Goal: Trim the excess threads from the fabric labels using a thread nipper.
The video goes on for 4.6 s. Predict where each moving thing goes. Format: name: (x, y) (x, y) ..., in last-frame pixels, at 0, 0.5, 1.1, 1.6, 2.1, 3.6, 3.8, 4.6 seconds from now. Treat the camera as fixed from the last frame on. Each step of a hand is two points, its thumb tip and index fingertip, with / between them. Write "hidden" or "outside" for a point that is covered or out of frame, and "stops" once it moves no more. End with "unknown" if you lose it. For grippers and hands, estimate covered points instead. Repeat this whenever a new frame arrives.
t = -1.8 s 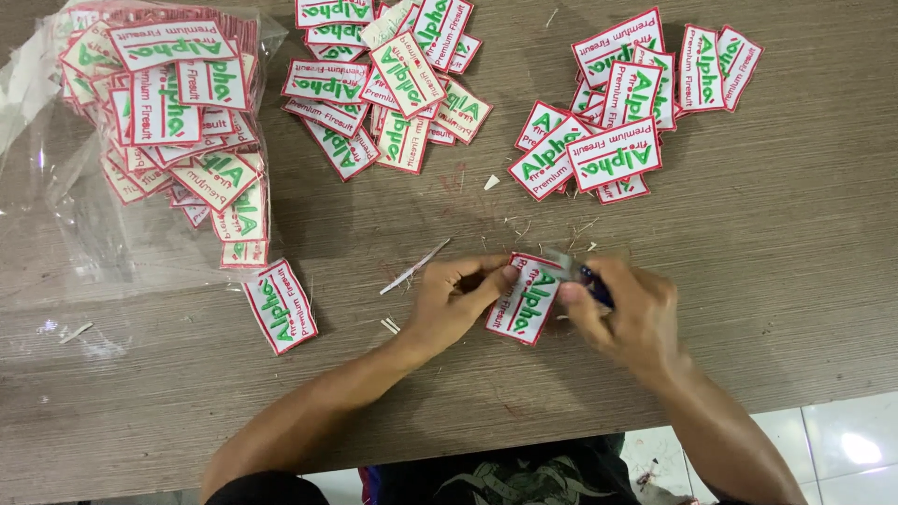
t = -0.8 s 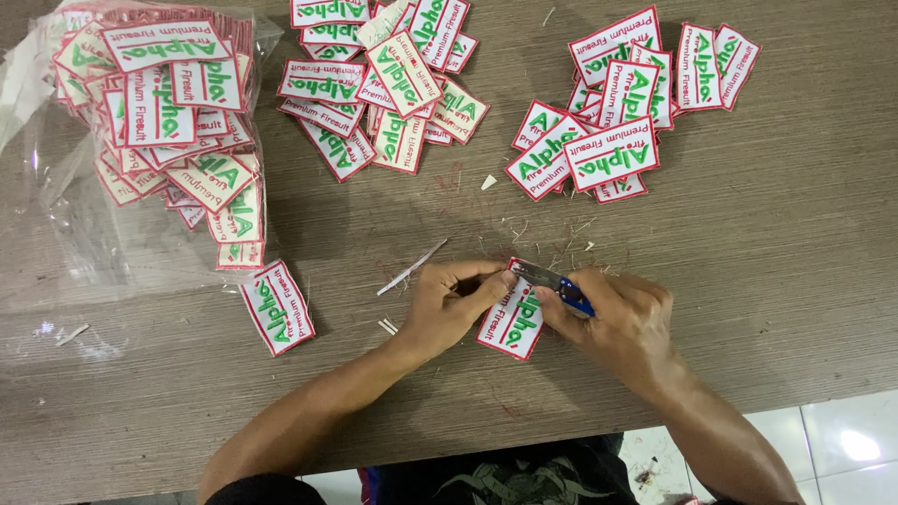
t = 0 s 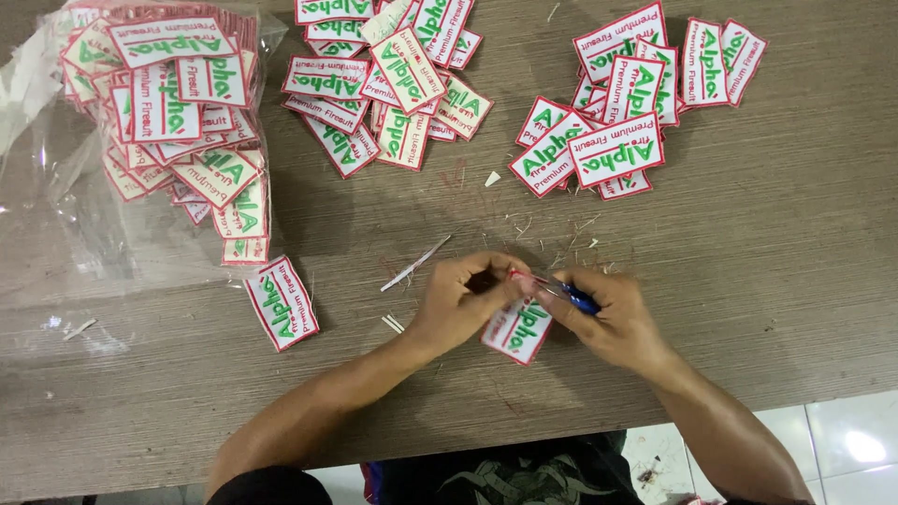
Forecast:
red-bordered white Alpha fabric label: (522, 318) (530, 299) (533, 313) (518, 299) (509, 301) (510, 294) (516, 284) (526, 288)
blue-handled thread nipper: (568, 293) (586, 294) (570, 284) (601, 274) (573, 284) (579, 288) (596, 272) (564, 320)
left hand: (531, 282)/(529, 271) (522, 293)/(529, 273) (521, 310)/(535, 292) (520, 287)/(525, 264) (513, 285)/(520, 264) (473, 238)/(508, 258) (525, 287)/(523, 265) (523, 281)/(523, 264)
right hand: (544, 297)/(545, 301) (556, 283)/(568, 267) (557, 283)/(554, 269) (577, 278)/(592, 265) (550, 283)/(566, 278) (554, 295)/(553, 290) (564, 282)/(578, 262) (545, 308)/(540, 298)

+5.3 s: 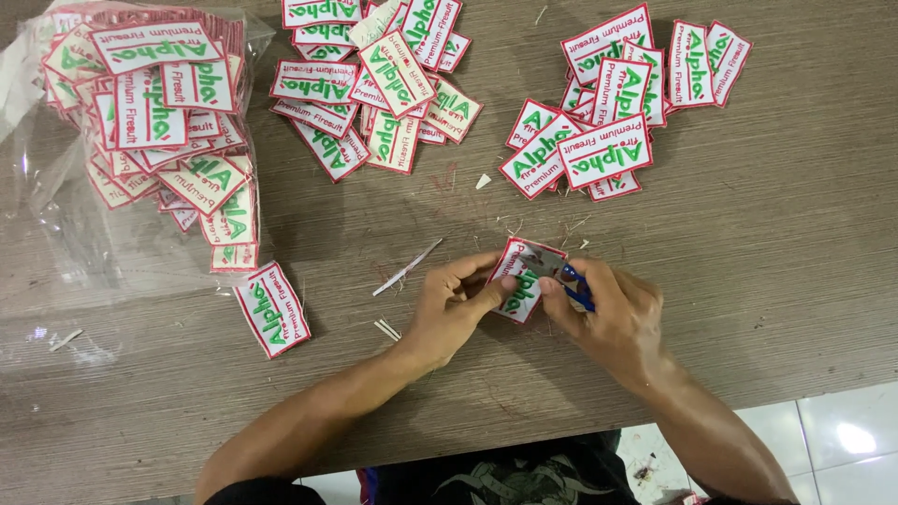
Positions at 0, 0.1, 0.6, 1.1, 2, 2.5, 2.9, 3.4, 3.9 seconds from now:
blue-handled thread nipper: (565, 274) (566, 272) (566, 272) (566, 272) (565, 273) (585, 271) (578, 284) (584, 276) (555, 281)
left hand: (520, 279)/(517, 251) (520, 279)/(517, 251) (526, 282)/(519, 249) (520, 280)/(512, 248) (523, 283)/(514, 248) (519, 278)/(523, 258) (507, 266)/(507, 258) (482, 252)/(488, 251) (504, 278)/(490, 220)
right hand: (545, 279)/(572, 271) (545, 276)/(572, 270) (542, 277)/(573, 273) (544, 276)/(573, 272) (544, 278)/(573, 275) (566, 277)/(583, 277) (554, 284)/(559, 283) (560, 268)/(562, 280) (534, 283)/(566, 275)

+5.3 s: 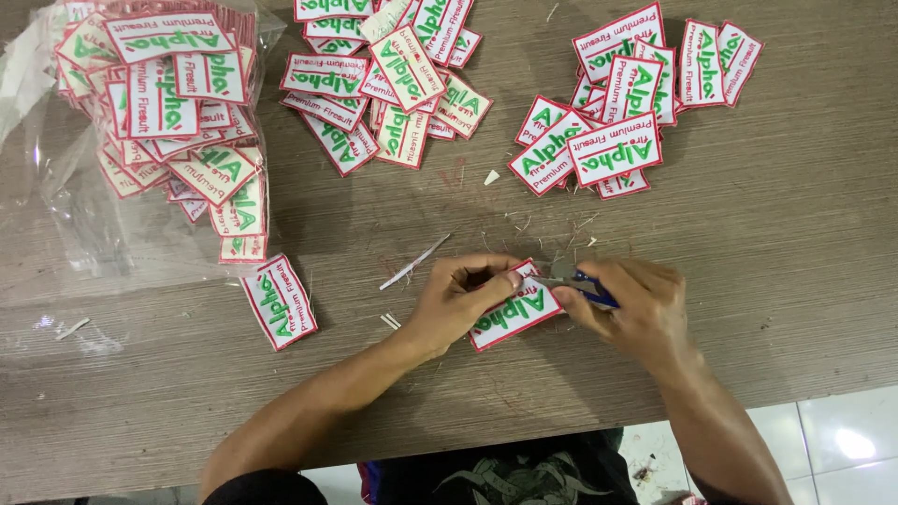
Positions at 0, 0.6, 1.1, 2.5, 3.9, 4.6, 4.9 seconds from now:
red-bordered white Alpha fabric label: (514, 304) (512, 311) (513, 309) (563, 254) (538, 233) (541, 234) (540, 241)
blue-handled thread nipper: (581, 285) (576, 282) (587, 285) (638, 257) (549, 241) (545, 242) (551, 248)
left hand: (522, 284)/(525, 273) (525, 285)/(528, 274) (527, 286)/(530, 270) (534, 314)/(531, 306) (495, 254)/(499, 245) (495, 254)/(499, 245) (499, 254)/(505, 250)
right hand: (558, 282)/(580, 271) (554, 285)/(582, 278) (561, 276)/(582, 281) (613, 241)/(607, 256) (530, 247)/(554, 227) (529, 249)/(554, 231) (537, 252)/(552, 238)

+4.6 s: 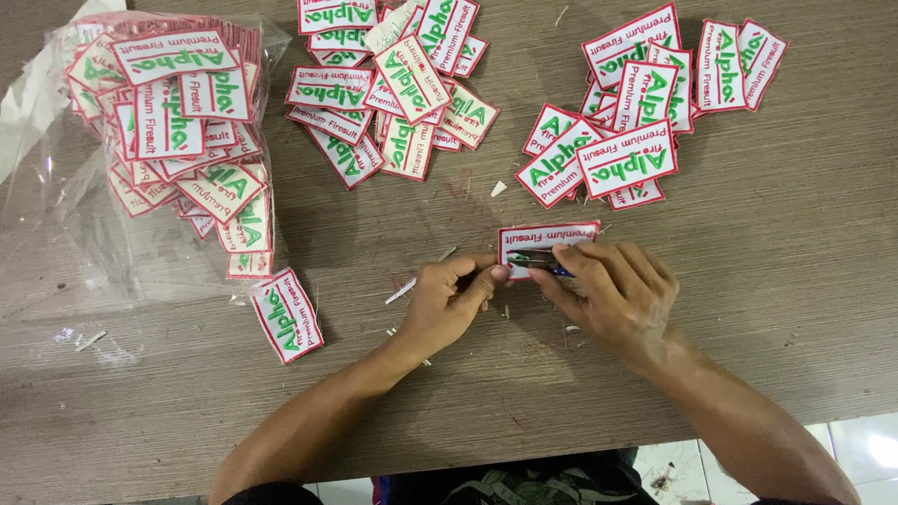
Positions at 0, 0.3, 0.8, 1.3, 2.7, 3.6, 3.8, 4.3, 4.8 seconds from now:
red-bordered white Alpha fabric label: (549, 250) (547, 257) (547, 258) (549, 260) (550, 267) (539, 268) (532, 279) (526, 258) (523, 256)
blue-handled thread nipper: (551, 261) (559, 266) (560, 274) (618, 237) (559, 275) (599, 248) (598, 256) (561, 266) (559, 267)
left hand: (501, 271)/(505, 260) (505, 271)/(512, 266) (502, 270)/(512, 272) (507, 272)/(514, 266) (503, 278)/(509, 260) (510, 282)/(510, 252) (515, 287)/(516, 269) (511, 270)/(512, 250) (503, 261)/(506, 244)
right hand: (535, 268)/(561, 250) (544, 270)/(560, 255) (539, 277)/(550, 265) (575, 240)/(604, 210) (544, 281)/(561, 262) (570, 254)/(582, 249) (560, 262)/(575, 246) (542, 275)/(571, 266) (541, 271)/(566, 268)

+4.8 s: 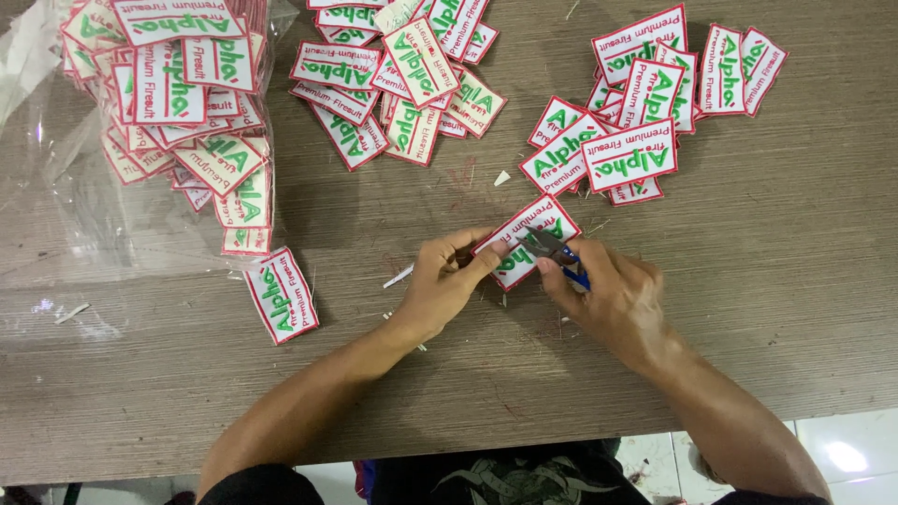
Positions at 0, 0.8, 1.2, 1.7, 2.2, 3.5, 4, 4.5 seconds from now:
red-bordered white Alpha fabric label: (528, 243) (528, 247) (529, 244) (530, 246) (534, 255) (527, 285) (522, 285) (555, 257)
blue-handled thread nipper: (563, 255) (564, 254) (563, 255) (562, 256) (572, 258) (586, 254) (578, 270) (626, 242)
left hand: (507, 246)/(511, 231) (514, 252)/(515, 238) (513, 252)/(511, 234) (514, 251)/(514, 237) (518, 264)/(519, 252) (530, 266)/(532, 254) (531, 265)/(533, 248) (533, 309)/(533, 285)
right hand: (545, 258)/(569, 257) (543, 259)/(570, 258) (541, 259)/(574, 256) (541, 259)/(570, 258) (552, 262)/(573, 266) (571, 251)/(571, 254) (551, 274)/(560, 264) (601, 225)/(600, 236)

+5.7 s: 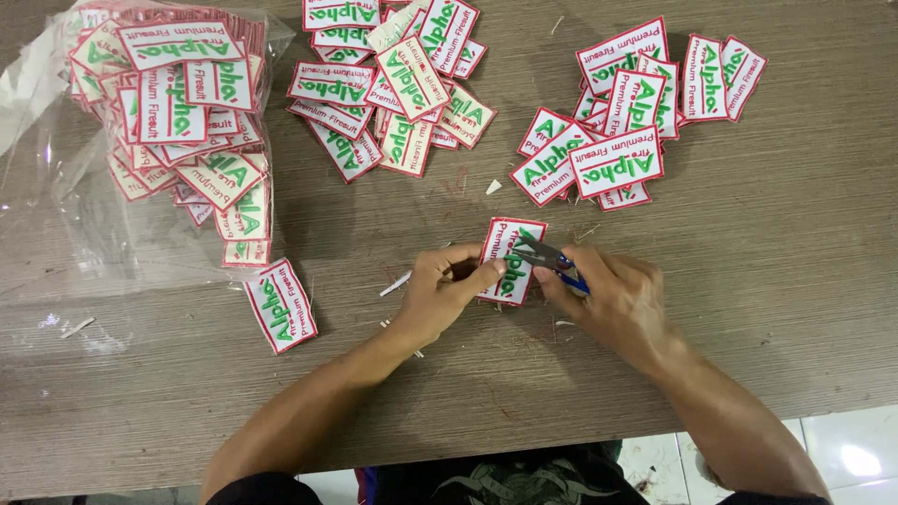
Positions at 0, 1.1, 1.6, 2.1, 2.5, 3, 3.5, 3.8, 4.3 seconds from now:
red-bordered white Alpha fabric label: (509, 261) (514, 272) (506, 257) (515, 269) (513, 285) (499, 292) (501, 289) (499, 300) (498, 301)
blue-handled thread nipper: (558, 264) (553, 276) (596, 254) (617, 231) (577, 258) (557, 272) (565, 269) (557, 272) (563, 278)
right hand: (540, 270)/(570, 263) (532, 278)/(559, 283) (566, 258)/(593, 260) (599, 217)/(603, 225) (537, 258)/(542, 253) (534, 273)/(559, 262) (539, 269)/(569, 259) (533, 271)/(556, 264) (539, 281)/(565, 269)

